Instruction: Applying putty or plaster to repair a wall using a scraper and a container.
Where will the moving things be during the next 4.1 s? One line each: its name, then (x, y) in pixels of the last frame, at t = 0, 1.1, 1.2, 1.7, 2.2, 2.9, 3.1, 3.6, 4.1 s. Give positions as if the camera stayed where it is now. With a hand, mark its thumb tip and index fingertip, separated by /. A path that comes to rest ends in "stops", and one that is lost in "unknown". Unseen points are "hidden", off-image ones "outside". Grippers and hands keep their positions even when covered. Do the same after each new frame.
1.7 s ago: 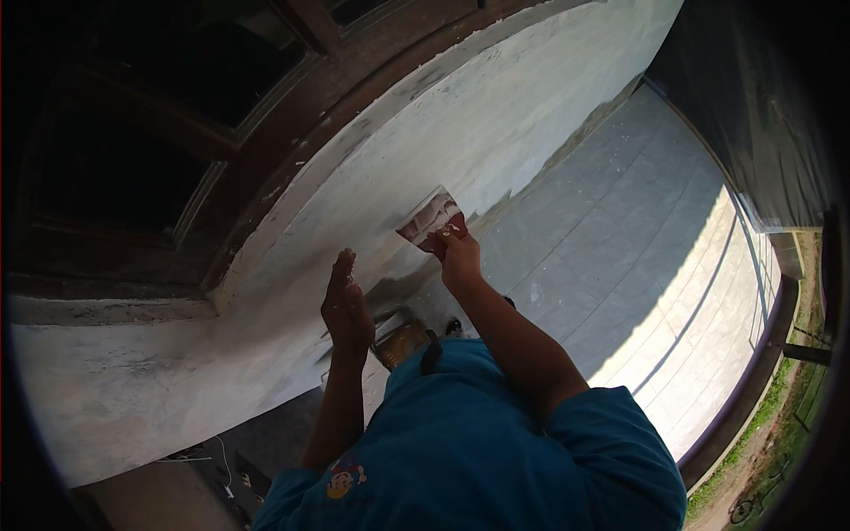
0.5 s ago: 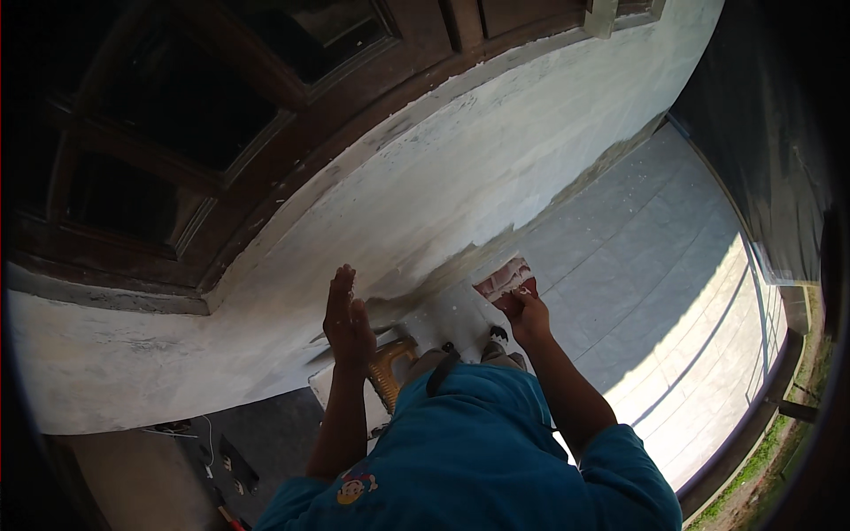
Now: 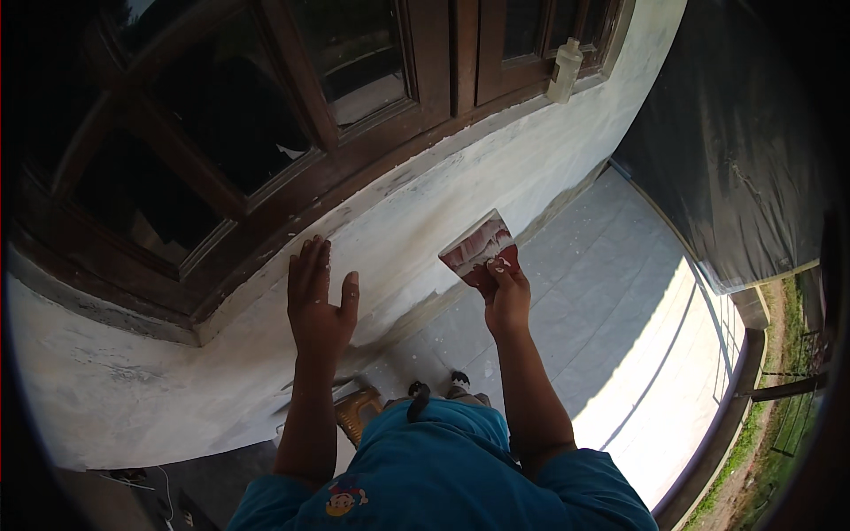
red plaster-covered scraper: (481, 251) (440, 174) (405, 209) (402, 228) (443, 164) (407, 214) (434, 226) (442, 220) (459, 215)
left hand: (349, 277)/(329, 247) (341, 276)/(334, 247) (339, 276)/(332, 247) (340, 277)/(334, 248) (340, 275)/(336, 245) (334, 279)/(334, 247) stops
right hand: (493, 265)/(490, 253) (424, 213)/(444, 185) (394, 249)/(410, 218) (403, 257)/(413, 226) (465, 180)/(456, 175) (389, 252)/(405, 218) (435, 259)/(444, 229) (439, 254)/(448, 226) (451, 248)/(461, 222)

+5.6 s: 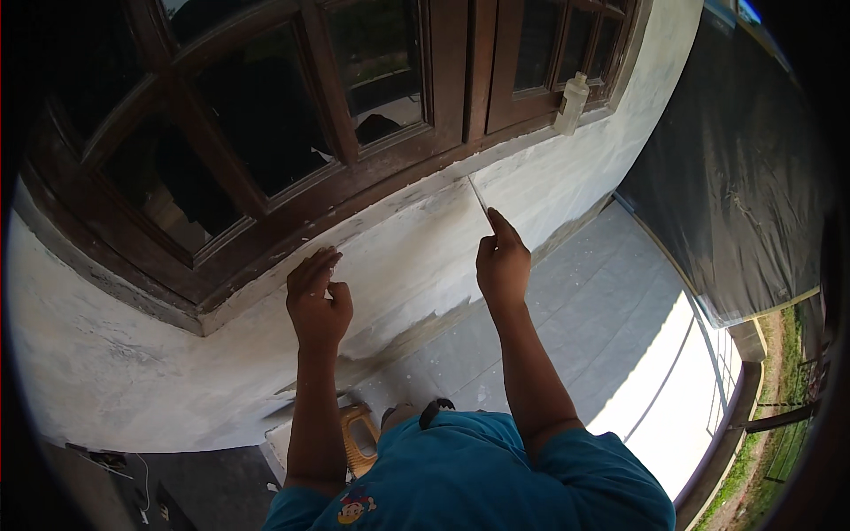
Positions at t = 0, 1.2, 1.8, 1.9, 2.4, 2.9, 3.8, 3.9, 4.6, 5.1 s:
red plaster-covered scraper: (481, 200) (457, 212) (439, 387) (446, 406) (395, 452) (359, 469) (313, 479) stops
left hand: (328, 282)/(337, 257) (330, 283)/(340, 259) (331, 420)/(330, 394) (335, 444)/(333, 422) (302, 494)/(309, 484) (283, 493)/(291, 488) (284, 478)/(299, 483) (285, 478)/(301, 482) (285, 478)/(303, 483) (269, 479)/(284, 477)
right hand: (491, 236)/(489, 211) (453, 247)/(463, 224) (452, 398)/(451, 383) (458, 415)/(458, 401) (407, 456)/(404, 446) (367, 471)/(368, 467) (317, 475)/(321, 472) (318, 475)/(322, 472) (311, 469)/(312, 469) (316, 477)/(314, 469)

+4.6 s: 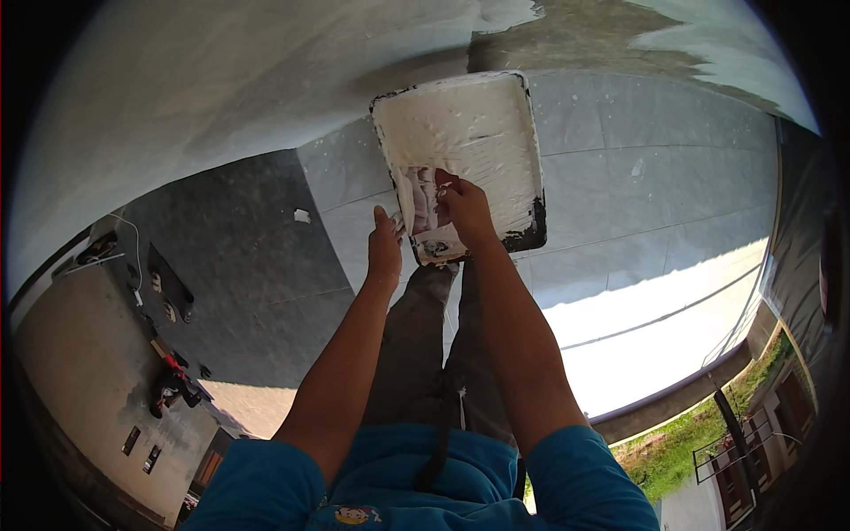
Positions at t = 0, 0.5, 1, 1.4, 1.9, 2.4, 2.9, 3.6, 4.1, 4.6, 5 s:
red plaster-covered scraper: (429, 199) (491, 213) (783, 154) hidden hidden hidden hidden hidden hidden hidden hidden
left hand: (377, 207)/(397, 217) (358, 211)/(377, 206) unknown
right hand: (441, 192)/(437, 191) (514, 219)/(505, 197) (785, 184)/(787, 160) unknown

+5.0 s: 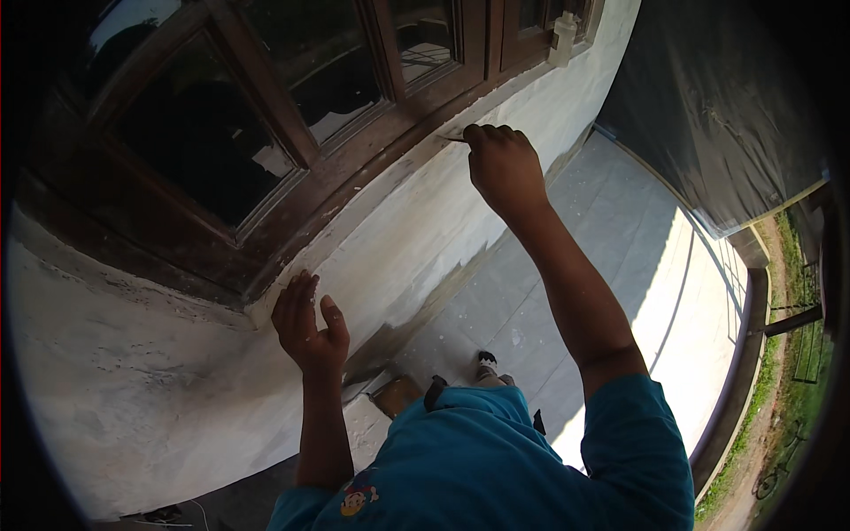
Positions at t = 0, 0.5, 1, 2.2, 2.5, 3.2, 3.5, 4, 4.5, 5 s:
red plaster-covered scraper: (456, 139) (505, 148) (477, 177) (440, 229) (494, 121) (474, 164) (461, 120) (463, 203) (498, 176) (464, 221)
right hand: (482, 149)/(478, 145) (519, 161)/(517, 151) (483, 209)/(489, 183) (451, 260)/(453, 233) (513, 151)/(510, 132) (498, 178)/(493, 165) (482, 118)/(482, 118) (490, 207)/(479, 195) (513, 189)/(511, 177) (470, 249)/(474, 228)

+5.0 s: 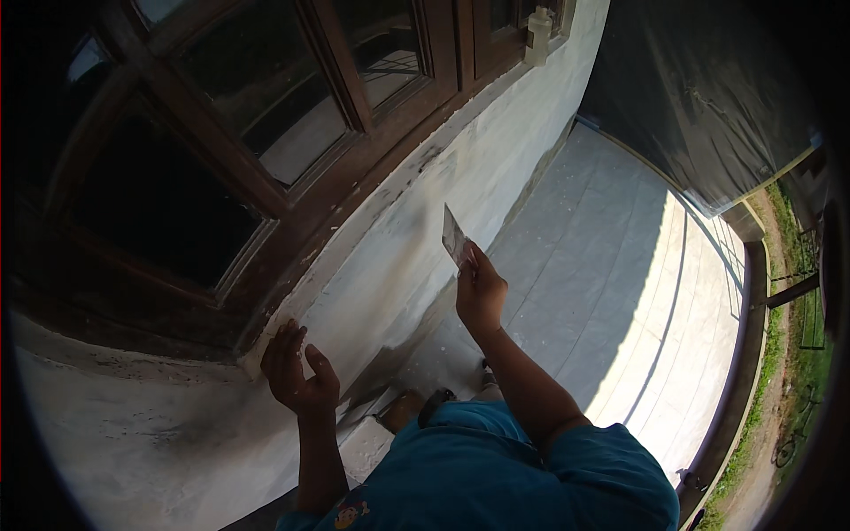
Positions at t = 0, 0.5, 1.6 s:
red plaster-covered scraper: (457, 239) (427, 212) (445, 175)
right hand: (465, 268)/(468, 246) (439, 248)/(435, 226) (436, 210)/(444, 182)

